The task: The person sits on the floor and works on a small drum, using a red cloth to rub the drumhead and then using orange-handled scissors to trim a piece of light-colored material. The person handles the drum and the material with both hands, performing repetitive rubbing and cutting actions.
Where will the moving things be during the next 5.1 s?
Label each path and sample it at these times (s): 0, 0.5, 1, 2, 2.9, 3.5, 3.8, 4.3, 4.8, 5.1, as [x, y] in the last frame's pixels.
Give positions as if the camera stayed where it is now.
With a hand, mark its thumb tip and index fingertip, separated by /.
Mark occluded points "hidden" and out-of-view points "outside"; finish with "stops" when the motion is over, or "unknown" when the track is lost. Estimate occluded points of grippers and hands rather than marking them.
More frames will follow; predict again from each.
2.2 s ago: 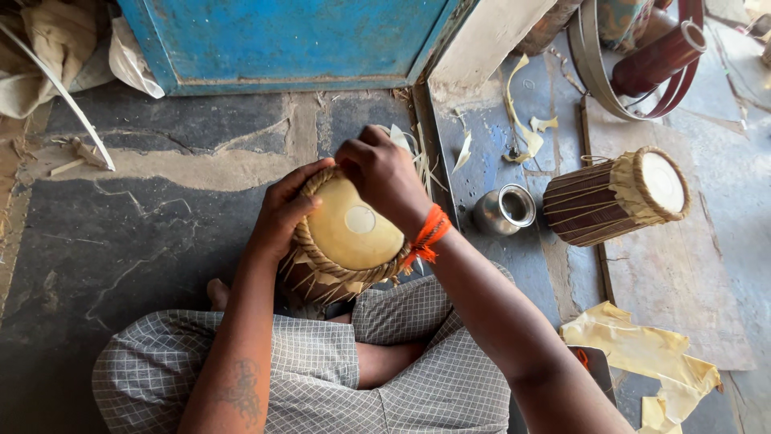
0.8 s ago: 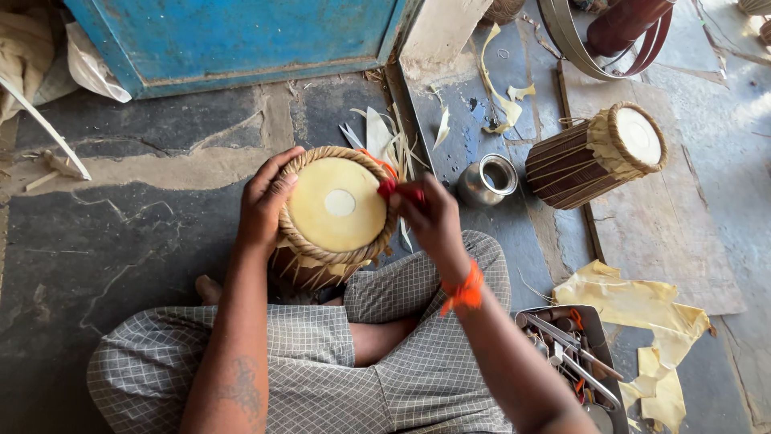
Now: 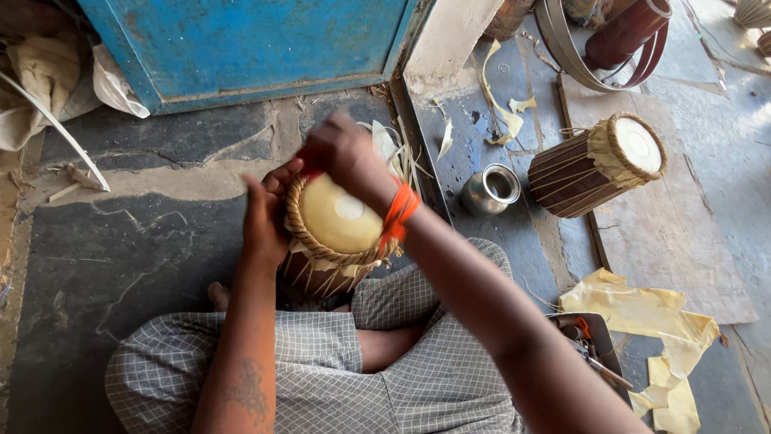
small drum with yellowish head: [337, 229] [341, 217] [341, 221] [348, 223] [348, 223] [347, 224] [347, 223] [338, 222] [318, 212] [315, 211]
red cloth: [311, 164] [435, 195] [411, 199] [407, 203] stops
left hand: [252, 180]/[297, 165] [310, 182]/[320, 149] [318, 169]/[332, 152] [292, 142]/[332, 158] [297, 141]/[334, 157] [295, 143]/[333, 158] [295, 143]/[332, 158] [293, 145]/[329, 161] [297, 171]/[295, 160] [299, 177]/[295, 160]
right hand: [310, 163]/[310, 152] [442, 197]/[442, 195] [418, 194]/[418, 192] [413, 198]/[412, 195] [414, 198]/[413, 196] [413, 200]/[413, 198] [413, 199]/[412, 198] stops

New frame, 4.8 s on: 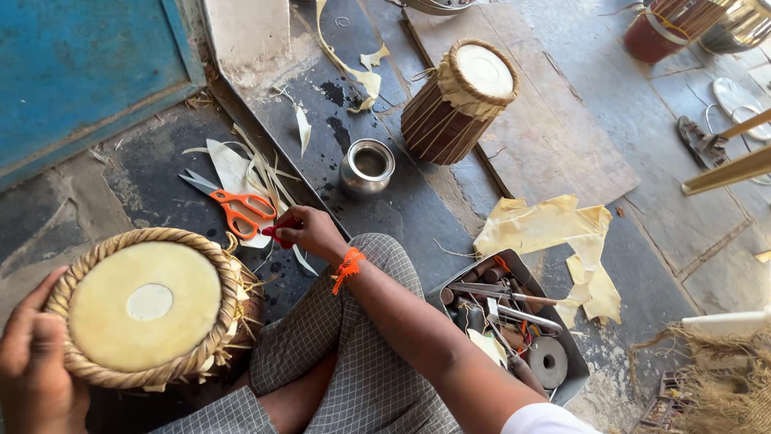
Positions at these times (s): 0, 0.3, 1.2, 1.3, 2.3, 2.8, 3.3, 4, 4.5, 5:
small drum with yellowish head: [157, 310] [157, 306] [197, 292] [227, 249] [339, 66] [325, 68] stops
small drum with white head: [458, 102] [458, 102] [458, 102] [458, 102] [458, 102] [471, 149] [510, 186] [192, 315] [122, 303] [122, 293]
red cloth: [279, 234] [279, 236] [285, 276] [315, 247] [536, 88] [516, 179] [453, 213] [298, 297] [319, 265] [398, 141]
left hand: [48, 319]/[67, 282] [77, 308]/[72, 277] [121, 272]/[117, 252] [164, 216]/[154, 191] outside [458, 142]/[448, 119] [463, 148]/[435, 132] [107, 315]/[95, 297] [64, 332]/[56, 302] [10, 362]/outside
right hand: [277, 232]/[279, 224] [278, 236]/[278, 227] [271, 293]/[252, 244] [304, 265]/[287, 217] [524, 63]/[535, 58] [510, 160]/[518, 148] [582, 164]/[572, 149] [260, 276]/[256, 246] [316, 261]/[300, 233] [396, 145]/[393, 132]

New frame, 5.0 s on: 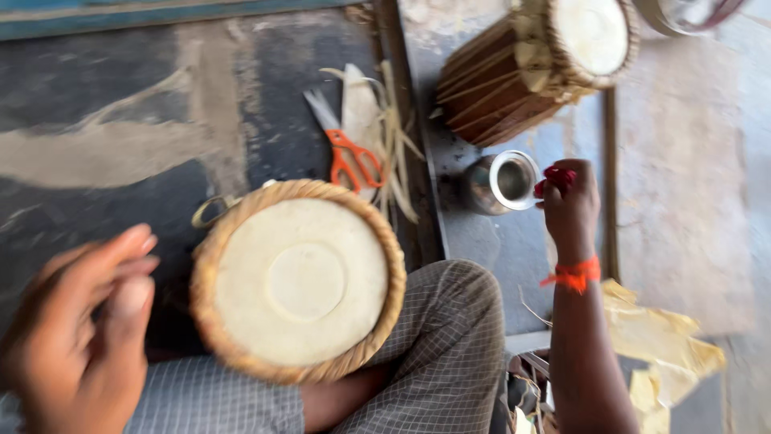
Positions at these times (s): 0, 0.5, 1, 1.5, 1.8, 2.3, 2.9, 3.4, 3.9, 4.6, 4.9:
small drum with white head: [298, 282] [298, 282] [266, 308] [253, 319] [257, 315] [266, 314] [264, 314] [304, 262] [297, 233] [203, 264] [225, 251]
red cloth: [555, 182] [560, 183] [567, 184] [219, 380] [213, 390] [286, 391] [367, 352] hidden hidden hidden hidden
left hand: [141, 279]/[130, 242] [129, 253]/[133, 224] [142, 315]/[163, 228] [153, 332]/[176, 236] [182, 303]/[177, 235] [184, 299]/[185, 236] [193, 309]/[177, 234] [277, 230]/[245, 182] [244, 180]/[214, 137] [97, 245]/[94, 187] [43, 256]/[119, 205]
right hand: [550, 185]/[556, 170] [520, 180]/[517, 174] [584, 195]/[588, 172] [226, 377]/[184, 333] [239, 407]/[216, 389] [310, 402]/[286, 386] [342, 350]/[345, 348] [400, 221]/[407, 212] [366, 164]/[374, 148] [147, 114]/[157, 111] [67, 247]/[85, 241]

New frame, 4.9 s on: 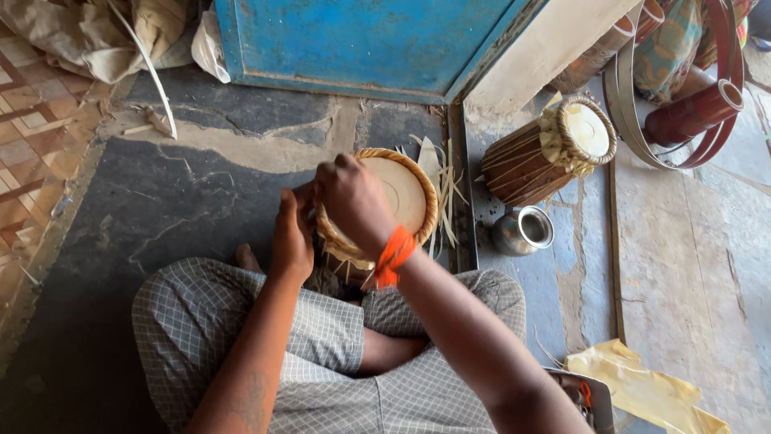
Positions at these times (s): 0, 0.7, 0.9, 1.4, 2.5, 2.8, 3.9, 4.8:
small drum with white head: [373, 217] [419, 256] [430, 250] [414, 222] [402, 215] [404, 238] [389, 214] [403, 209]
red cloth: hidden [427, 325] [464, 305] [475, 233] [448, 248] [457, 205] [462, 216] [469, 168]
orange-handled scissors: [413, 170] [413, 170] [413, 170] [413, 170] [413, 170] [413, 170] [413, 170] [414, 187]
left hand: [284, 193]/[316, 182] [388, 212]/[396, 194] [405, 206]/[411, 188] [397, 184]/[397, 159] [366, 192]/[361, 166] [364, 224]/[347, 193] [345, 185]/[343, 162] [365, 173]/[366, 156]
right hand: [319, 180]/[325, 180] [421, 321]/[413, 308] [458, 298]/[458, 290] [472, 233]/[474, 223] [450, 259]/[448, 247] [456, 203]/[460, 188] [461, 213]/[468, 196] [424, 215]/[446, 209]

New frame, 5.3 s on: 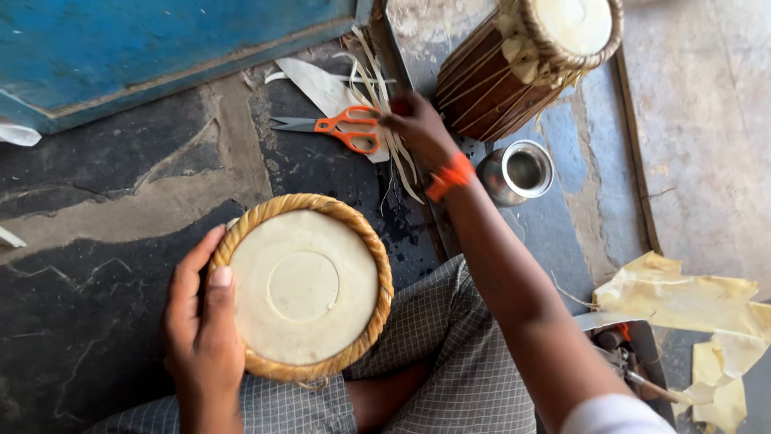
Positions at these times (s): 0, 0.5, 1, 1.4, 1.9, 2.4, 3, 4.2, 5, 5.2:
small drum with white head: [301, 288] [305, 298] [307, 309] [298, 303] [298, 303] [307, 312] [304, 305] [294, 321] [315, 324] [310, 312]
red cloth: [400, 107] hidden hidden hidden hidden hidden hidden [234, 248] [351, 402] [369, 337]
left hand: [221, 272]/[217, 237] [237, 284]/[226, 237] [233, 301]/[206, 256] [190, 298]/[208, 251] [131, 310]/[204, 244] [192, 314]/[212, 253] [164, 321]/[236, 250] [193, 346]/[215, 264] [231, 321]/[235, 269] [234, 313]/[235, 269]
right hand: [379, 118]/[390, 103] [372, 253]/[370, 235] [387, 293]/[388, 281] outside [186, 356]/[174, 349] outside/[218, 431] [284, 431]/[258, 415] [245, 243]/[219, 235] [368, 397]/[351, 390] [380, 335]/[372, 325]

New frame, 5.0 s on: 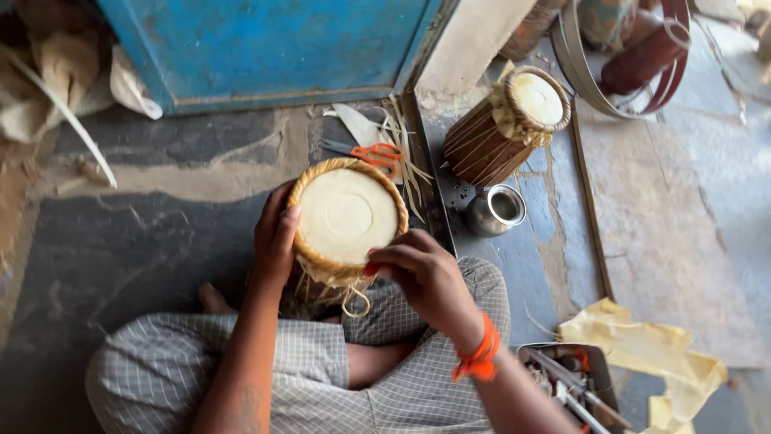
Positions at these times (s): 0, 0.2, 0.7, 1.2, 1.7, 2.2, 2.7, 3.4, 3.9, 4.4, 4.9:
red cloth: [371, 268] [385, 235] [326, 172] [375, 204] [382, 243] [365, 161] [386, 251] [390, 197] [404, 178] [389, 229] [338, 179]
left hand: [293, 207]/[297, 181] [292, 208]/[293, 187] [294, 203]/[295, 167] [288, 206]/[289, 170] [286, 205]/[286, 171] [303, 200]/[307, 165] [292, 207]/[293, 174] [295, 204]/[293, 171] [300, 204]/[287, 178] [294, 211]/[290, 177] [303, 203]/[306, 181]
right hand: [383, 269]/[373, 254] [392, 238]/[390, 222] [335, 174]/[326, 170] [383, 209]/[377, 205] [393, 251]/[393, 239] [370, 160]/[363, 154] [402, 258]/[397, 244] [389, 207]/[380, 201] [406, 183]/[403, 172] [402, 243]/[392, 230] [334, 184]/[330, 169]

